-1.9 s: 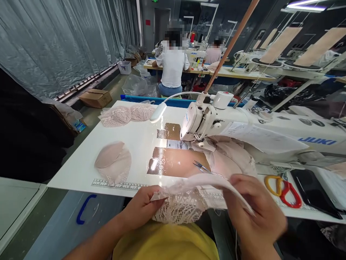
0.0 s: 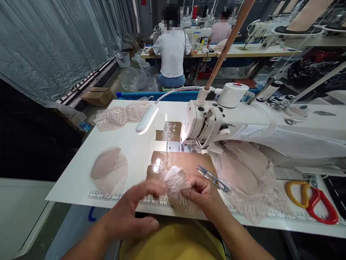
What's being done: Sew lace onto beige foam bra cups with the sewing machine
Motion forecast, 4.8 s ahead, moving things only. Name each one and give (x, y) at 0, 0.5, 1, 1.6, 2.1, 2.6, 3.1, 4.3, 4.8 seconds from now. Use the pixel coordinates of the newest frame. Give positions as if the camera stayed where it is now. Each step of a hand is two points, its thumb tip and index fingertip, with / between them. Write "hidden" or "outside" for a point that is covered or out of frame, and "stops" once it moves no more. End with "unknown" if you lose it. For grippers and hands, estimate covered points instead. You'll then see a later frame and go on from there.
beige foam bra cup with lace: (178, 189) (172, 204) (172, 208) (174, 207) (169, 193) (168, 156) (173, 158) (170, 148) (168, 149)
left hand: (162, 228)/(163, 203) (168, 204)/(165, 203) (169, 192)/(168, 199) (178, 199)/(175, 194) (163, 172)/(158, 178) (182, 161)/(181, 165) (183, 159)/(182, 165) (182, 165)/(185, 168) (179, 154)/(184, 152)
right hand: (182, 191)/(187, 194) (175, 191)/(178, 198) (176, 192)/(177, 194) (180, 189)/(183, 196) (186, 179)/(185, 180) (194, 161)/(188, 163) (193, 164)/(183, 160) (194, 158)/(184, 154) (193, 162)/(182, 155)

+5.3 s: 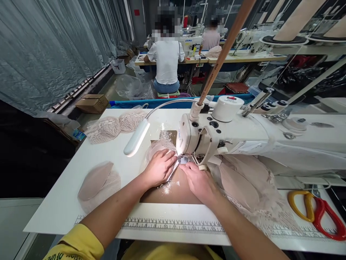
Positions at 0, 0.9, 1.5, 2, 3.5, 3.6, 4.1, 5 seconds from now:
beige foam bra cup with lace: (161, 157) (125, 174) (128, 169) (99, 178) stops
beige foam bra cup with lace: (99, 186) (95, 205) (187, 235) (201, 197) (165, 230) (167, 235) (169, 239) (170, 231)
left hand: (174, 166)/(179, 157) (67, 206)/(76, 205) (135, 184)/(135, 172) (138, 231)/(139, 194) (151, 239)/(162, 222) (153, 239)/(161, 214) (164, 248)/(162, 237) (169, 222)/(163, 225)
right hand: (190, 173)/(179, 167) (180, 188)/(175, 176) (191, 235)/(191, 228) (184, 243)/(184, 243) (180, 224)/(175, 225) (174, 232)/(175, 231) (169, 231)/(172, 237) (171, 215)/(172, 211)

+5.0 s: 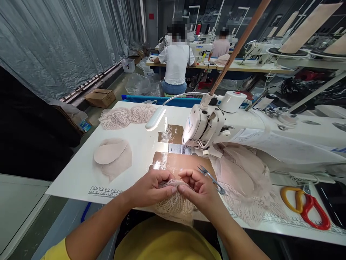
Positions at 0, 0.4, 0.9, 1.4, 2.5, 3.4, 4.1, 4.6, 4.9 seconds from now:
beige foam bra cup with lace: (175, 203) (176, 198) (158, 162) (168, 155) (170, 152) (169, 164) (170, 180) (171, 179) (173, 179)
left hand: (177, 188)/(171, 192) (181, 189)/(176, 191) (150, 146)/(147, 153) (178, 163)/(179, 167) (180, 155)/(186, 153) (170, 168)/(182, 170) (177, 158)/(166, 154) (176, 162)/(179, 162) (183, 166)/(186, 162)
right hand: (178, 186)/(178, 184) (181, 187)/(184, 192) (199, 169)/(197, 167) (192, 163)/(183, 161) (194, 163)/(184, 155) (192, 162)/(183, 159) (188, 167)/(182, 168) (191, 166)/(187, 169) (192, 166)/(184, 160)

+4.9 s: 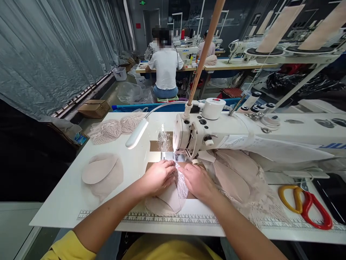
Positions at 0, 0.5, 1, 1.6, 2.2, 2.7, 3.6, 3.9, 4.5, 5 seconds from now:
beige foam bra cup with lace: (167, 191) (166, 185) (161, 178) (157, 175) (157, 176) (156, 175) (157, 165) (157, 160) (156, 154) (155, 155)
left hand: (175, 176)/(178, 171) (172, 173)/(178, 163) (167, 176)/(176, 173) (173, 180)/(174, 182) (170, 176)/(170, 182) (172, 179)/(179, 173) (169, 170)/(176, 164) (169, 165)/(176, 160) (168, 161)/(176, 158) (166, 160)/(171, 157)
right hand: (186, 174)/(178, 169) (185, 173)/(179, 169) (188, 169)/(181, 169) (193, 183)/(185, 185) (193, 184)/(182, 184) (192, 185)/(181, 181) (188, 175)/(180, 175) (186, 171)/(178, 168) (188, 170)/(177, 162) (187, 168)/(178, 163)

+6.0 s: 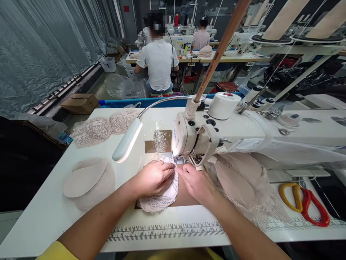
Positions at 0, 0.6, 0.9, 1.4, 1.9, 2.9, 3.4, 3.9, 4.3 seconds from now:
beige foam bra cup with lace: (160, 186) (159, 171) (159, 170) (159, 163) (157, 161) (156, 161) stops
left hand: (170, 180)/(177, 171) (165, 172)/(175, 167) (171, 174)/(176, 168) (172, 169)/(176, 165) (171, 171)/(174, 164) (172, 174)/(176, 169) (172, 177)/(172, 172) stops
right hand: (187, 174)/(177, 171) (185, 173)/(175, 165) (184, 172)/(176, 165) (185, 173)/(176, 167) (185, 170)/(177, 164) (185, 172)/(175, 165) (187, 173)/(177, 166) (186, 176)/(174, 172) (186, 172)/(176, 164)

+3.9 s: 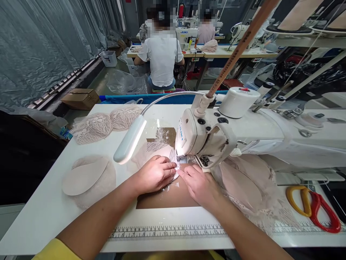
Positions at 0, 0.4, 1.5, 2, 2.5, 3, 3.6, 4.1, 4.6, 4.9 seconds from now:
beige foam bra cup with lace: (89, 180) (89, 180) (89, 180) (89, 180) (87, 184) (167, 207) (173, 197) (172, 194) (166, 192) (161, 182)
beige foam bra cup with lace: (157, 162) (157, 161) (154, 149) (144, 147) stops
left hand: (175, 176)/(178, 173) (174, 178)/(178, 172) (169, 161)/(173, 156) (160, 153)/(164, 146) (84, 173)/(78, 170) (162, 187)/(166, 181) (167, 165)/(170, 167) (176, 179)/(179, 169) (173, 176)/(179, 163) (168, 170)/(176, 166)
right hand: (189, 177)/(177, 171) (190, 172)/(179, 164) (189, 172)/(180, 168) (187, 173)/(179, 170) (186, 177)/(179, 172) (187, 183)/(183, 187) (185, 177)/(181, 175) (184, 175)/(179, 167) (183, 174)/(180, 167) (189, 171)/(181, 166)

